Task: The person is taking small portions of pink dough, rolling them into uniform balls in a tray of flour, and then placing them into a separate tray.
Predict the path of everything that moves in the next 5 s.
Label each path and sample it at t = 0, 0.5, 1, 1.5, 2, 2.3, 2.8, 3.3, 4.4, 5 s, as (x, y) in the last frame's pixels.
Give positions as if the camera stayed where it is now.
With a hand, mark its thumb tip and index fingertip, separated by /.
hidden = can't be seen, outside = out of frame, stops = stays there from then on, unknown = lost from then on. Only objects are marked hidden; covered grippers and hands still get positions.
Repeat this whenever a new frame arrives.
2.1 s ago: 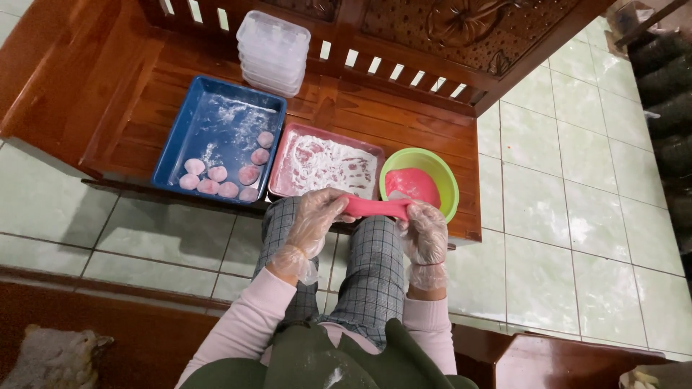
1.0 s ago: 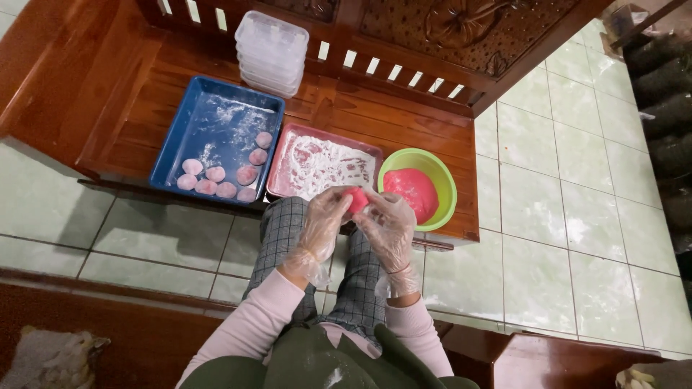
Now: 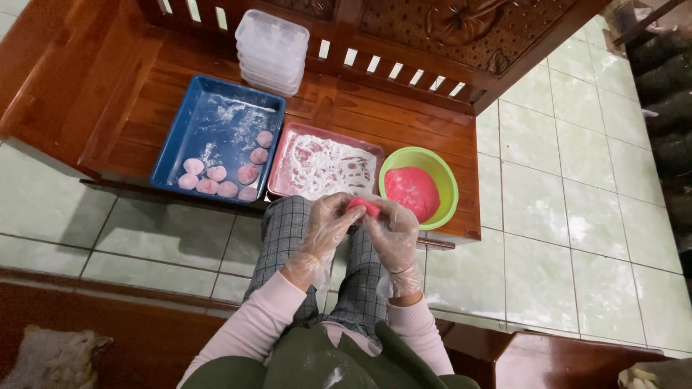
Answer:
small piece of pink dough: (364, 206) (366, 205) (365, 200) (363, 192) (361, 201) (362, 202) (369, 205) (370, 203) (361, 196) (363, 202)
left hand: (372, 206)/(367, 205) (347, 191)/(349, 193) (333, 188)/(337, 189) (354, 196)/(358, 191) (363, 201)/(359, 196) (359, 193)/(366, 196) (363, 202)/(363, 202) (346, 197)/(349, 198) (355, 196)/(360, 191) (368, 203)/(364, 192)
right hand: (356, 210)/(361, 200) (388, 207)/(393, 207) (398, 202)/(401, 203) (370, 197)/(374, 190) (353, 201)/(375, 177) (353, 211)/(368, 179) (382, 203)/(381, 201) (400, 200)/(399, 198) (358, 208)/(375, 187) (362, 206)/(365, 195)

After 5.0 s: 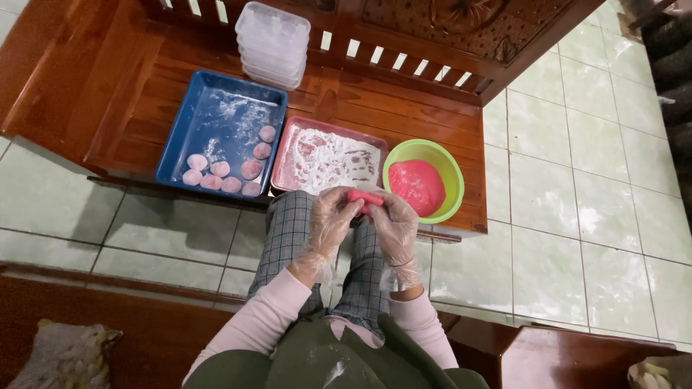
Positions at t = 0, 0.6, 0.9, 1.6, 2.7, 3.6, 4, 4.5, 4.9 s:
small piece of pink dough: (364, 198) (372, 194) (374, 192) (361, 200) (368, 205) (373, 191) (374, 198) (371, 205) (379, 206)
left hand: (370, 198)/(366, 188) (342, 188)/(344, 185) (357, 193)/(356, 187) (368, 199)/(360, 194) (369, 196)/(367, 200) (375, 201)/(372, 186) (382, 208)/(376, 197) (374, 204)/(371, 198) (366, 203)/(366, 199)
right hand: (363, 202)/(366, 191) (405, 194)/(409, 192) (389, 191)/(394, 186) (363, 197)/(387, 172) (371, 208)/(375, 203) (379, 203)/(390, 183) (369, 203)/(394, 179) (361, 210)/(368, 197) (398, 204)/(406, 202)

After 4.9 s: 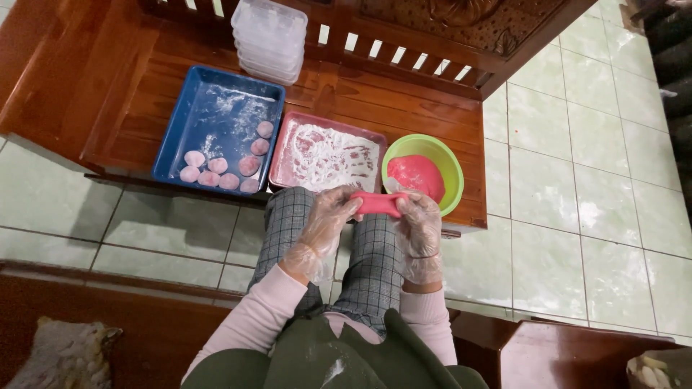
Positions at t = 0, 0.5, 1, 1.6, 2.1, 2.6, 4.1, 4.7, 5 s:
small piece of pink dough: (377, 203) (379, 197) (371, 192) (375, 194) (369, 200) (381, 197) (373, 201) (375, 196) (376, 186)
left hand: (363, 200)/(364, 197) (367, 200)/(366, 191) (380, 205)/(371, 194) (368, 198)/(364, 177) (366, 197)/(365, 187) (359, 196)/(356, 188) (369, 200)/(366, 189) (361, 197)/(358, 186) (361, 191)/(359, 177)
right hand: (396, 200)/(405, 198) (392, 193)/(399, 184) (366, 197)/(385, 172) (365, 200)/(375, 186) (379, 199)/(384, 193) (408, 192)/(421, 181) (380, 193)/(385, 199) (399, 190)/(401, 196) (391, 193)/(393, 177)

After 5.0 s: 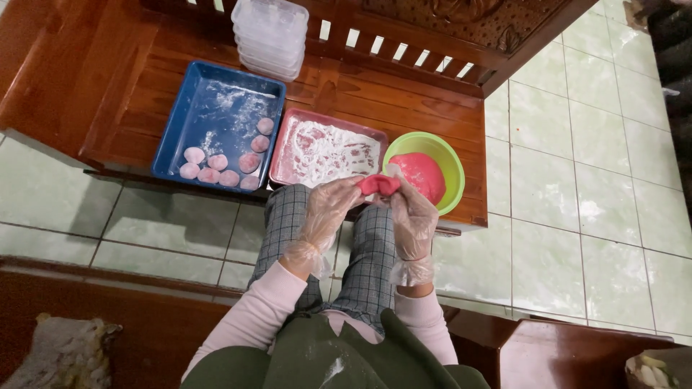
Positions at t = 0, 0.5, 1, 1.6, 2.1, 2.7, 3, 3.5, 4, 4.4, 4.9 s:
small piece of pink dough: (377, 185) (365, 196) (366, 199) (376, 199) (371, 188) (361, 198) (364, 196) (353, 196) (348, 204) (366, 196) (364, 200)
left hand: (363, 189)/(361, 175) (373, 196)/(367, 181) (373, 198)/(370, 188) (354, 192)/(353, 186) (363, 189)/(359, 174) (360, 191)/(359, 178) (356, 187)/(360, 180) (347, 188)/(354, 187) (346, 185)/(354, 196) (348, 192)/(368, 185) (352, 192)/(370, 189)
right hand: (393, 192)/(395, 176) (356, 199)/(372, 190) (353, 208)/(359, 185) (403, 199)/(407, 197) (383, 195)/(389, 178) (350, 216)/(372, 175) (357, 200)/(366, 188) (351, 202)/(355, 189) (338, 217)/(348, 193) (378, 196)/(370, 181) (357, 198)/(361, 191)

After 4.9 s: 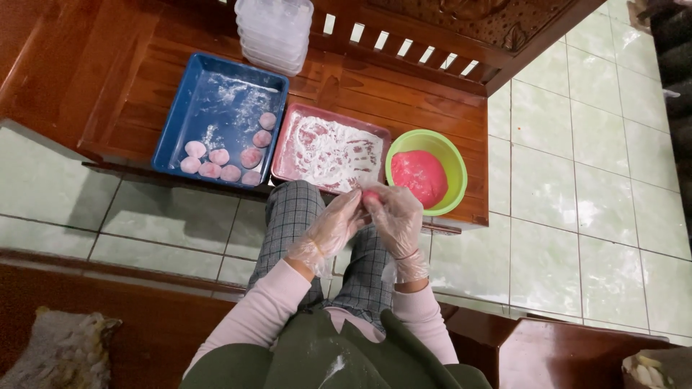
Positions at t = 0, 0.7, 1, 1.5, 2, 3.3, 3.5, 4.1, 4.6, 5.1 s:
small piece of pink dough: (370, 198) (372, 194) (367, 197) (368, 193) (365, 199) (369, 196) (376, 194) (363, 195) (358, 188) (354, 181)
left hand: (358, 189)/(376, 187) (365, 191)/(374, 186) (368, 193)/(369, 187) (355, 189)/(367, 183) (360, 187)/(369, 178) (364, 189)/(368, 187) (362, 184)/(374, 186) (354, 184)/(369, 180) (347, 177)/(359, 174) (332, 167)/(355, 166)
right hand: (363, 196)/(367, 188) (381, 186)/(372, 183) (368, 198)/(370, 183) (359, 200)/(371, 180) (377, 197)/(383, 181) (359, 209)/(371, 180) (372, 192)/(377, 187) (384, 195)/(378, 177) (374, 203)/(364, 169) (377, 183)/(378, 159)

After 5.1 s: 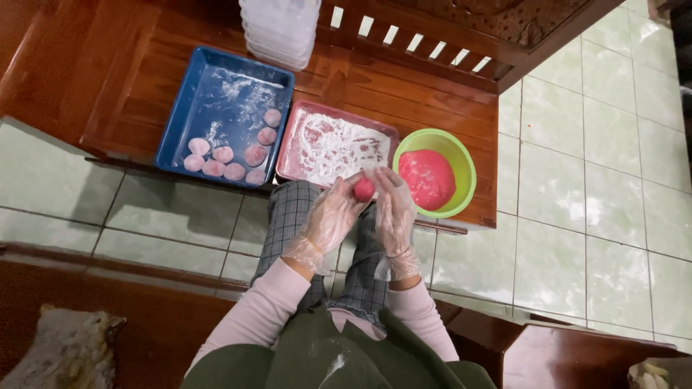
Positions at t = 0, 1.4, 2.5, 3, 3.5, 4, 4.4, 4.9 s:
small piece of pink dough: (363, 189) (360, 200) (360, 178) (349, 153) (352, 163) (343, 160) (352, 168) (348, 170)
left hand: (341, 175)/(365, 174) (352, 187)/(367, 179) (320, 150)/(338, 142) (287, 140)/(315, 133) stops
right hand: (387, 191)/(389, 166) (371, 200)/(371, 192) (368, 169)/(356, 165) (344, 146)/(345, 142) (357, 153)/(358, 153) (348, 155)/(350, 152) (361, 156)/(362, 156) (346, 161)/(353, 155)

